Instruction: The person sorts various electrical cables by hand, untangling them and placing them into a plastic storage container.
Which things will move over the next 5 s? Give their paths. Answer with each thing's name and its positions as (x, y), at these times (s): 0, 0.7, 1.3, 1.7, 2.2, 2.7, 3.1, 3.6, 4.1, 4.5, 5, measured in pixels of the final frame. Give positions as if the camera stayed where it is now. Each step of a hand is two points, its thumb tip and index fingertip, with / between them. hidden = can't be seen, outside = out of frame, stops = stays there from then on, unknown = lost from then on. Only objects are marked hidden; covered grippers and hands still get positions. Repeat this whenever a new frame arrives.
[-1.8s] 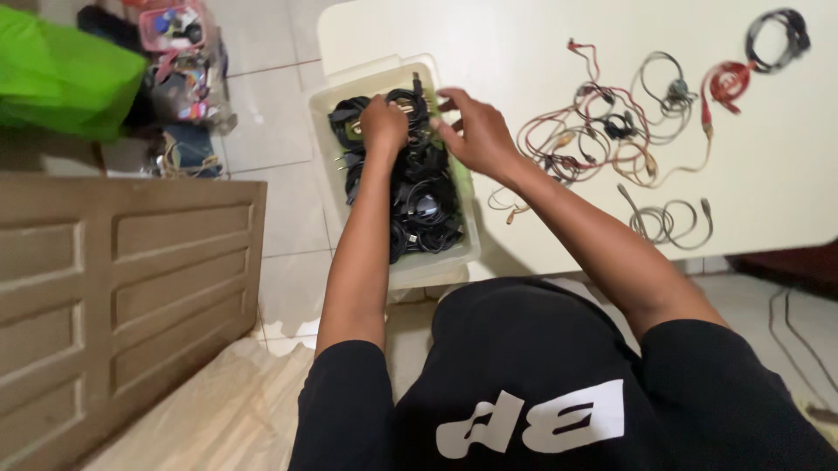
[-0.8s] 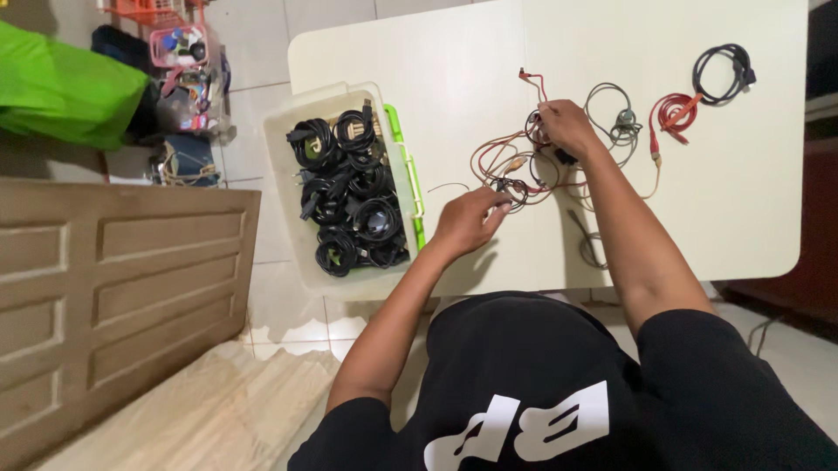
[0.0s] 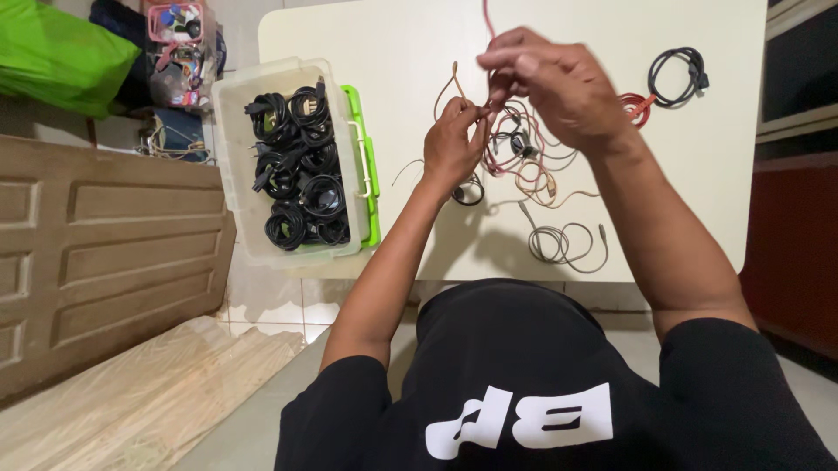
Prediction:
thin red cable with angled plug: (495, 98) (441, 96) (445, 154) (468, 147) (466, 159) (473, 146) (465, 152) (458, 161) (462, 148) (457, 152) (462, 171)
left hand: (492, 116)/(487, 117) (444, 113)/(443, 134) (484, 128)/(481, 115) (469, 119)/(472, 122) (476, 123)/(477, 118) (471, 126)/(473, 122) (477, 131)/(478, 127) (483, 134)/(484, 126) (458, 126)/(464, 121) (473, 134)/(482, 124) (483, 158)/(490, 144)
right hand: (522, 63)/(485, 65) outside/(707, 17) (506, 107)/(492, 87) (511, 117)/(503, 111) (510, 138)/(503, 132) (532, 118)/(519, 102) (515, 122)/(512, 108) (496, 135)/(494, 123) (525, 131)/(524, 129) (518, 129)/(521, 128) (501, 140)/(504, 138)

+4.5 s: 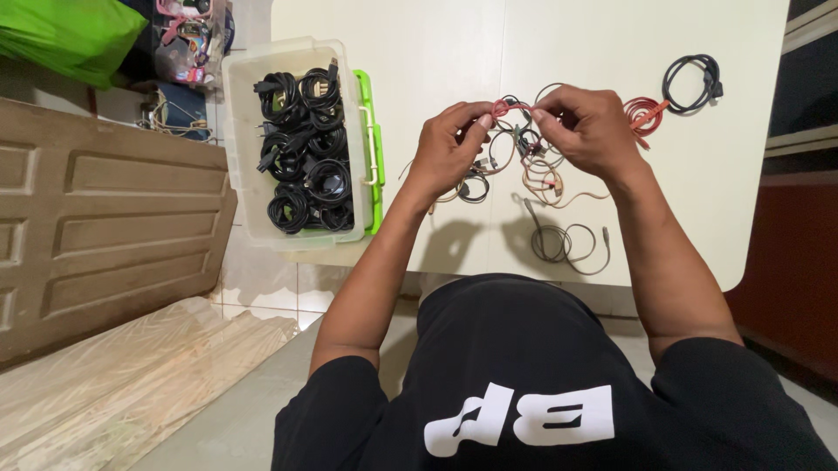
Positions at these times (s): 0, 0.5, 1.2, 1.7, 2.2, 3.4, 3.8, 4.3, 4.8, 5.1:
thin red cable with angled plug: (504, 109) (507, 130) (502, 133) (496, 121) (491, 141) (472, 141) (500, 157) (492, 165) (487, 177) (486, 184)
left hand: (490, 116)/(500, 107) (498, 142)/(505, 128) (500, 145)/(502, 135) (487, 122)/(492, 117) (476, 114)/(484, 137) (409, 115)/(424, 118) (498, 149)/(501, 135) (479, 155)/(479, 161) (466, 165)/(472, 179) (432, 109)/(448, 113)
right hand: (536, 113)/(538, 113) (518, 124)/(521, 122) (504, 136)/(507, 130) (500, 127)/(495, 125) (504, 135)/(498, 136) (523, 138)/(519, 150) (505, 160)/(501, 155) (511, 152)/(504, 135) (508, 167)/(491, 160) (512, 153)/(503, 155)

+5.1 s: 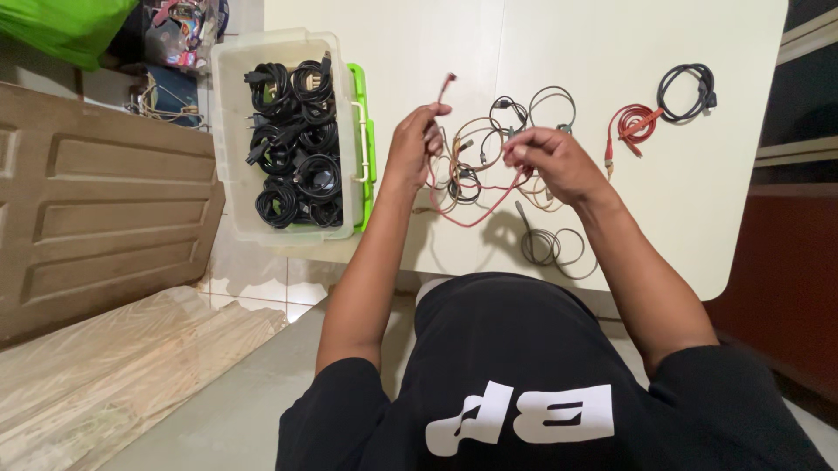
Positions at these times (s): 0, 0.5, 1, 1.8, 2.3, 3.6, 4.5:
thin red cable with angled plug: (484, 186) (502, 131) (497, 124) (497, 138) (503, 140) (505, 154) (485, 124)
left hand: (432, 109)/(448, 112) (502, 153)/(492, 150) (486, 144)/(485, 145) (480, 140)/(492, 132) (486, 152)/(496, 131) (386, 87)/(397, 74) (469, 139)/(477, 144)
right hand: (512, 155)/(503, 157) (518, 116)/(522, 111) (508, 119)/(505, 105) (514, 117)/(509, 110) (512, 122)/(507, 115) (561, 105)/(549, 99) (530, 103)/(521, 95)

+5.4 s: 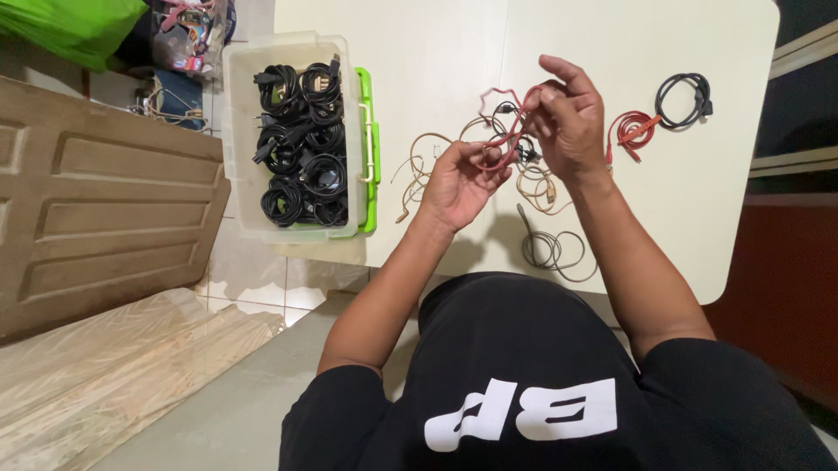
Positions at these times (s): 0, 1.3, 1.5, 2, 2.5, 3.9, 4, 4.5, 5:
thin red cable with angled plug: (508, 128) (506, 121) (508, 91) (490, 4) (532, 19) (500, 94) (505, 93) (571, 61) (623, 58)
left hand: (474, 145)/(483, 153) (495, 94)/(515, 83) (473, 86)/(474, 114) (325, 32)/(335, 68) (277, 30)/(298, 58) (493, 89)/(495, 74) (492, 87)/(492, 76) (461, 68)/(458, 76) (485, 67)/(470, 83)
right hand: (546, 91)/(543, 63) (557, 101)/(536, 86) (551, 98)/(537, 74) (652, 48)/(658, 59) outside/(824, 24) (515, 106)/(507, 114) (522, 107)/(512, 118) (723, 50)/(717, 76) outside

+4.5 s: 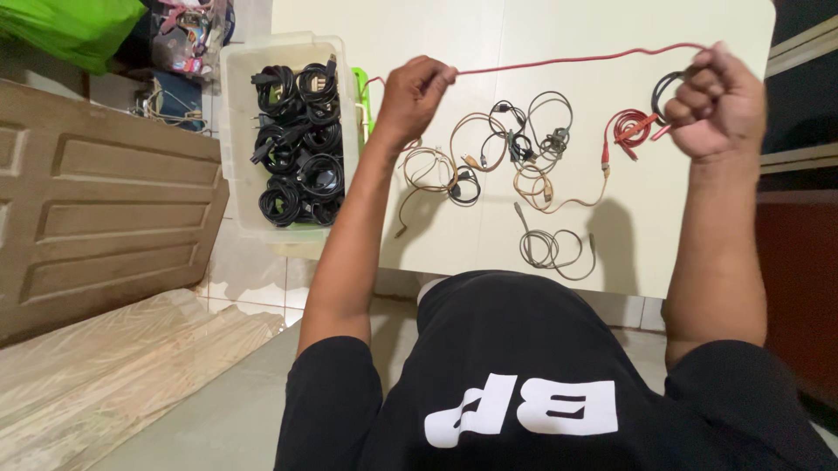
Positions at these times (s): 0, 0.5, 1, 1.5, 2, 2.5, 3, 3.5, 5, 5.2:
thin red cable with angled plug: (563, 60) (616, 57) (598, 85) (497, 76) (496, 70) (518, 106) (544, 119) (525, 133) (524, 104) (506, 116)
left hand: (454, 69)/(451, 77) (479, 67)/(464, 83) (406, 63)/(397, 89) (423, 45)/(433, 58) (449, 56)/(464, 61) (494, 110)/(519, 113) (517, 141)/(512, 142) (512, 127)/(528, 104) (509, 101)/(503, 107) (494, 83)/(487, 85)
right hand: (714, 47)/(708, 73) outside/(836, 66) outside/(834, 84) (603, 102)/(589, 104) (511, 128)/(500, 114) (540, 135)/(535, 169) (596, 75)/(583, 102) (581, 129)/(571, 166) (544, 82)/(533, 106) (513, 125)/(509, 158)

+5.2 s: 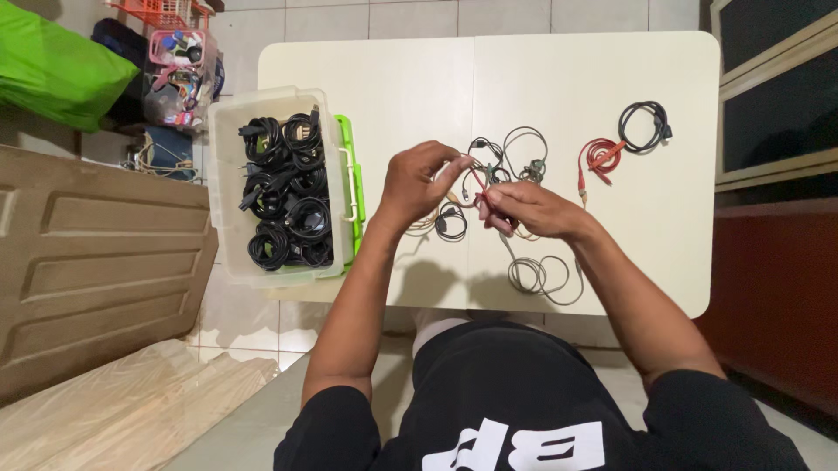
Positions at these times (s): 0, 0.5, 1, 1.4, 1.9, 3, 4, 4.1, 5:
thin red cable with angled plug: (482, 187) (533, 113) (480, 176) (496, 164) (510, 142) (465, 202) (475, 202) (468, 197) (456, 173)
left hand: (468, 161)/(462, 161) (496, 185)/(504, 181) (449, 168)/(457, 155) (450, 176)/(449, 151) (463, 189)/(469, 182) (438, 190)/(450, 190) (470, 213)/(474, 212) (467, 202)/(469, 202) (431, 153)/(450, 167)
right hand: (489, 194)/(488, 221) (587, 81)/(560, 94) (489, 176)/(491, 196) (531, 148)/(529, 175) (549, 125)/(542, 147) (470, 210)/(466, 221) (466, 211)/(471, 223) (458, 208)/(467, 215) (468, 154)/(457, 154)

